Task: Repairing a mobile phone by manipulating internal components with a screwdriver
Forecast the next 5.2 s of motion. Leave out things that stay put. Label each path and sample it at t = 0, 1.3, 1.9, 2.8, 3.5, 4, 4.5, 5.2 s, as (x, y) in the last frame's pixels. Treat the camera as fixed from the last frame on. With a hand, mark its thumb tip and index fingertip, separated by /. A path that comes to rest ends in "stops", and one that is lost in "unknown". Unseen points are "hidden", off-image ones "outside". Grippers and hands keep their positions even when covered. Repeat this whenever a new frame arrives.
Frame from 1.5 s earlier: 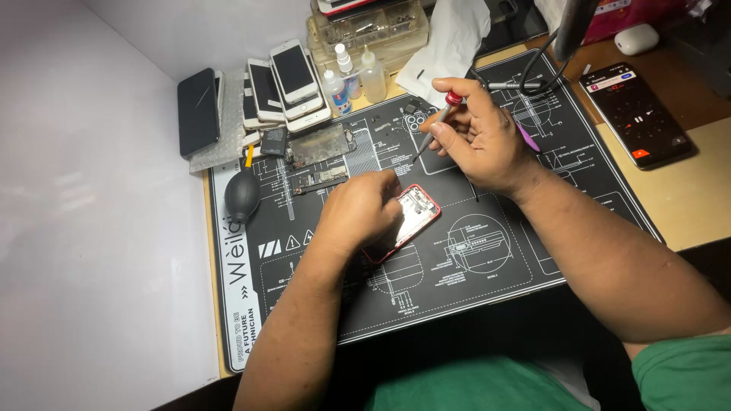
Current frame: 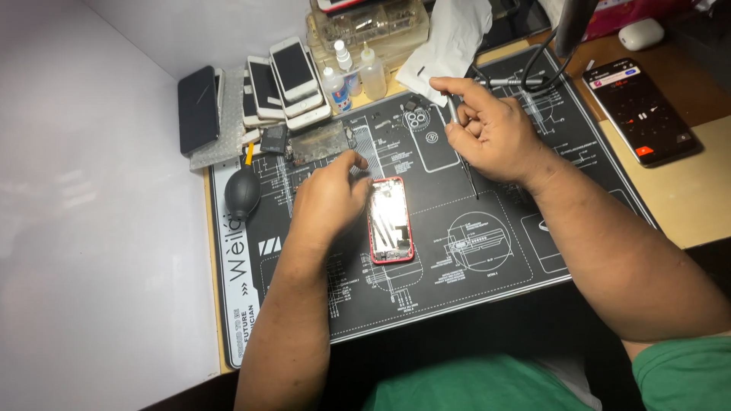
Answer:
silver screwdriver with red cap: (457, 135) (443, 173) stops
small black phone component: hidden hidden hidden (386, 140) (384, 167) (390, 180) (391, 238) (391, 242)
left hand: (367, 181)/(362, 172) (363, 150)/(364, 145) (366, 207)/(359, 211) (384, 159)/(372, 120) (381, 181)/(370, 115) (364, 169)/(363, 142) (356, 257)/(350, 249) (363, 260)/(366, 256)
right hand: (453, 127)/(435, 86) (446, 180)/(447, 173) (441, 116)/(440, 111) (403, 153)/(402, 156) (390, 161)/(383, 156) (393, 177)/(385, 166) (401, 229)/(398, 226) (396, 234)/(395, 232)

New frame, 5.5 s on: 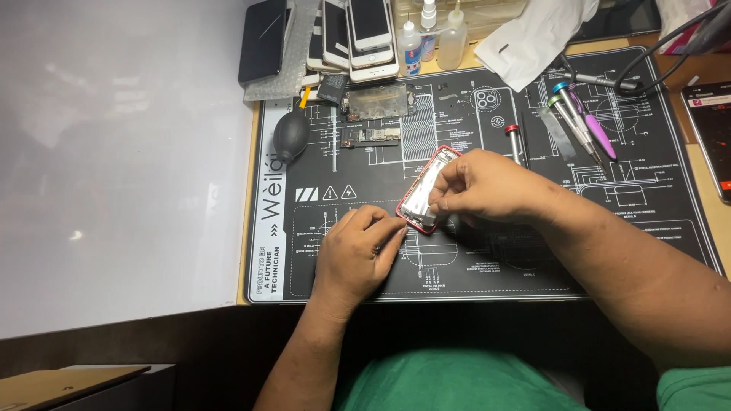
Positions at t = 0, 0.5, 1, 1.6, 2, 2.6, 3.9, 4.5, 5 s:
left hand: (400, 229)/(404, 226) (411, 239)/(421, 228) (409, 238)/(419, 227) (409, 235)/(416, 228) (409, 237)/(416, 227) (418, 239)/(424, 224) (425, 233)/(427, 225) (427, 241)/(428, 225) (421, 244)/(409, 212)
right hand: (438, 212)/(438, 213) (435, 206)/(438, 206) (438, 208)/(438, 208) (438, 214)/(437, 213) (438, 217)/(433, 215) (437, 218)/(432, 215) (467, 179)/(460, 170) (455, 224)/(443, 227) (446, 225)/(450, 235)

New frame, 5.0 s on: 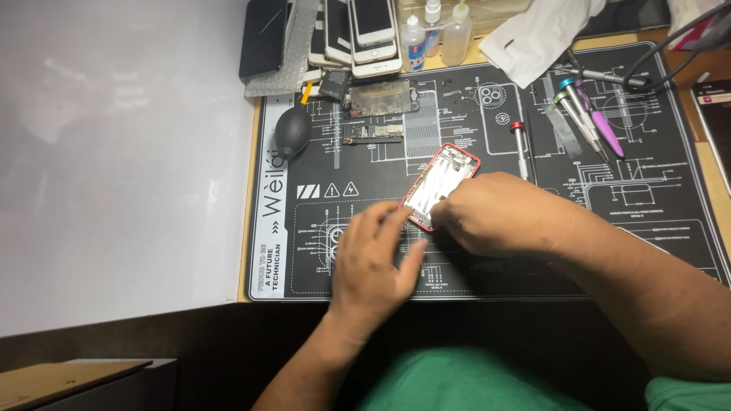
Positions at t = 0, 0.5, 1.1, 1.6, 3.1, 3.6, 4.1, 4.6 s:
red phone housing: (440, 186) (442, 185) (443, 185) (445, 184) (440, 185) (437, 193) (457, 210) (452, 185)
left hand: (423, 243)/(410, 211) (415, 228)/(405, 203) (420, 229)/(406, 210) (438, 243)/(427, 213) (441, 226)/(429, 222) (440, 227)/(425, 221) (427, 233)/(430, 189) (416, 169)/(412, 151)
right hand: (448, 224)/(452, 234) (457, 222)/(451, 231) (458, 224)/(453, 233) (458, 226)/(451, 230) (447, 204)/(456, 201) (451, 226)/(434, 168) (445, 192)/(450, 204) (452, 169)/(447, 176)

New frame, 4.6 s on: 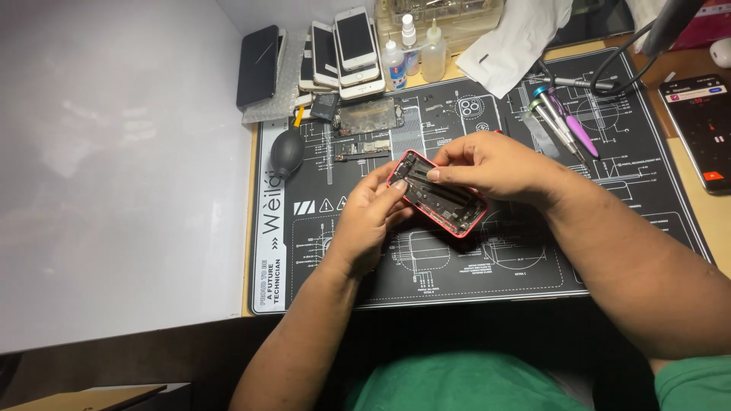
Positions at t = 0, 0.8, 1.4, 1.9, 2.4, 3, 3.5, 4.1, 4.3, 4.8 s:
red phone housing: (437, 194) (421, 217) (421, 220) (431, 220) (438, 217) (446, 207) (441, 206) stops
silver screwdriver with red cap: (494, 149) (494, 149) (494, 149) (494, 149) (494, 149) (493, 135) (497, 63) (478, 78) (478, 79) (472, 72)
left hand: (402, 181)/(399, 164) (403, 190)/(409, 180) (411, 191)/(416, 181) (412, 194)/(422, 186) (421, 189)/(420, 176) (435, 177)/(432, 167) (432, 183)/(429, 172) (420, 163)/(427, 153) (415, 151)/(420, 147) (419, 145)/(414, 130)
right hand: (435, 179)/(431, 185) (435, 205)/(437, 214) (438, 211)/(440, 218) (466, 173)/(505, 177) (495, 156)/(526, 165) (488, 146)/(501, 148) (488, 96)/(499, 82) (477, 103)/(480, 90) (476, 105)/(479, 91) (464, 104)/(468, 93)

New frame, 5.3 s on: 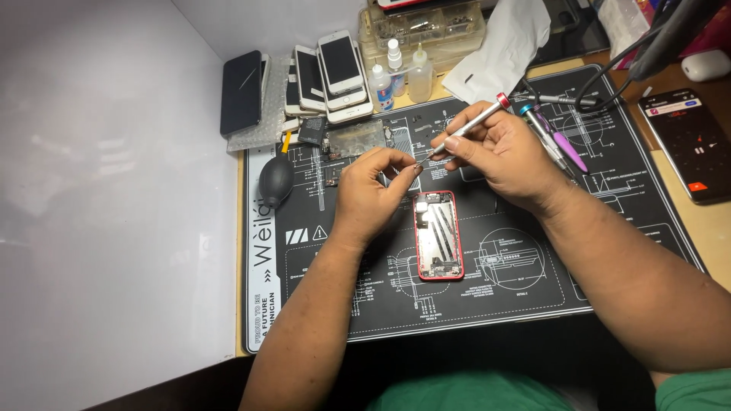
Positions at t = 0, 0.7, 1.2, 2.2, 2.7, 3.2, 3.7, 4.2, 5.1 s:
silver screwdriver with red cap: (465, 129) (469, 127) (472, 126) (501, 117) (506, 117) (482, 120) (484, 104) (451, 116) (460, 120)
right hand: (445, 140)/(446, 128) (445, 138)/(446, 127) (446, 140)/(447, 127) (459, 126)/(465, 116) (458, 127)/(464, 115) (448, 128)/(454, 117) (455, 116)/(454, 113) (446, 124)/(445, 121) (448, 130)/(447, 123)

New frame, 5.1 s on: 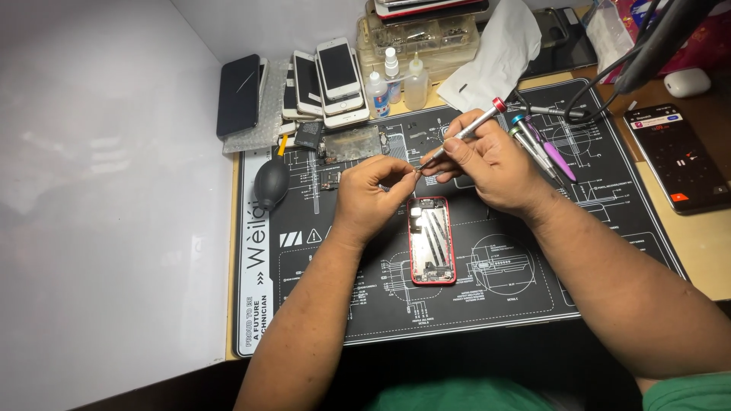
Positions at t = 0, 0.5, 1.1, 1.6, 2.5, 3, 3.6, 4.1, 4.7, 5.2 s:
silver screwdriver with red cap: (464, 135) (463, 136) (464, 132) (445, 160) (441, 165) (440, 167) (434, 175) (425, 181) stops
left hand: (415, 175)/(413, 176) (415, 175)/(414, 177) (411, 174)/(409, 176) (412, 208)/(405, 198) (410, 209)/(407, 204) stops
right hand: (448, 142)/(447, 136) (445, 144)/(444, 138) (447, 142)/(447, 136) (433, 177)/(431, 170) (431, 182)/(429, 173) (432, 184)/(429, 173) (427, 191)/(427, 179) (420, 192)/(416, 172) (415, 187)/(400, 161) (417, 187)/(397, 153)

